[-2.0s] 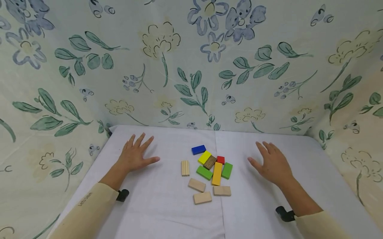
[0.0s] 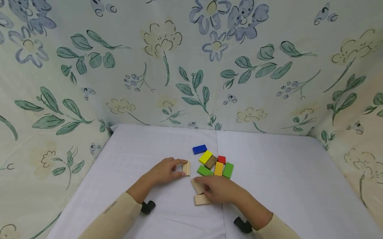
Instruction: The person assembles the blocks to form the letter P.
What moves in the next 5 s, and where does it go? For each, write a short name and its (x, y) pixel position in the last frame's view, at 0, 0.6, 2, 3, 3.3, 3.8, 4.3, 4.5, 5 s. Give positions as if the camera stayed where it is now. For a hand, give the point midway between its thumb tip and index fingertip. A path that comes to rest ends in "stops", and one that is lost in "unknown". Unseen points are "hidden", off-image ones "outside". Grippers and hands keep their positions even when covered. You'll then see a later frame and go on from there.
striped wooden block: (187, 168) (187, 168) (188, 147) stops
plain wooden block: (197, 186) (197, 185) (197, 183) (197, 183) (196, 185) (188, 169) (187, 157) stops
left hand: (189, 169) (188, 169) (189, 145) stops
right hand: (201, 188) (199, 187) (199, 185) (198, 185) (197, 187) (190, 171) (189, 160) stops

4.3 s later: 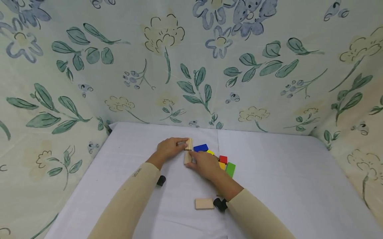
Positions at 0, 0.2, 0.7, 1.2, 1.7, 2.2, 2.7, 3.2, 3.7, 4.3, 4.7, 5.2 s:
plain wooden block: (204, 204) (204, 204) (204, 204) (204, 204) (204, 204) (198, 202) (189, 198) (186, 169) stops
right hand: (190, 160) (189, 158) (190, 158) (190, 160) (194, 189) (199, 204) (190, 202) (189, 172) (188, 171) (189, 171) (203, 176) (225, 193)

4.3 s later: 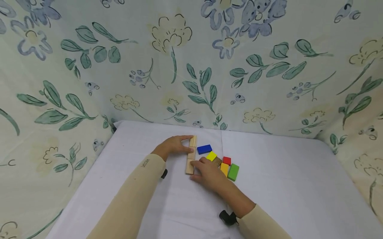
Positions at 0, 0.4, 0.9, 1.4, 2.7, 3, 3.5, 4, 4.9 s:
plain wooden block: hidden hidden (224, 191) (225, 194) (207, 198) (200, 194) (190, 188) (188, 185) (187, 183)
right hand: (193, 171) (207, 177) (229, 195) (228, 199) (209, 202) (202, 199) (193, 191) (188, 187) (188, 186)

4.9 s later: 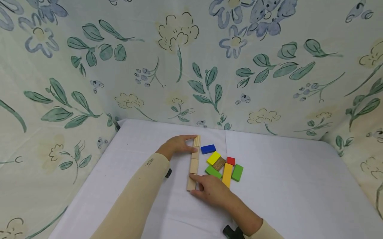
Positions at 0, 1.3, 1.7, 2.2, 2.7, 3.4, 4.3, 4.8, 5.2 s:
long orange-yellow block: (227, 175) (227, 175) (228, 173) (228, 175) (225, 172) (201, 186) (189, 202) stops
right hand: (192, 185) (209, 174) (227, 174) (229, 177) (226, 174) (200, 188) (187, 208) stops

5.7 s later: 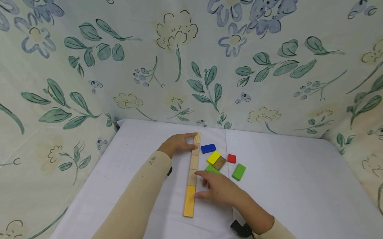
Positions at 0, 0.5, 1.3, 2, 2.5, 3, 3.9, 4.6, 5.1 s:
blue block: (208, 148) (208, 148) (210, 145) (208, 137) stops
right hand: (197, 186) (219, 147) (217, 146) (215, 138) (215, 138) (215, 138) (216, 137) (234, 151) (248, 169)

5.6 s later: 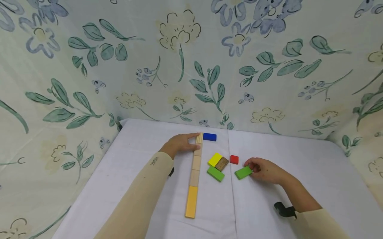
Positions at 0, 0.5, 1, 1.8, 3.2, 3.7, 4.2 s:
green block: (244, 173) (243, 173) (242, 172) (243, 169) (225, 140) stops
right hand: (251, 173) (251, 175) (251, 175) (250, 169) (234, 141) stops

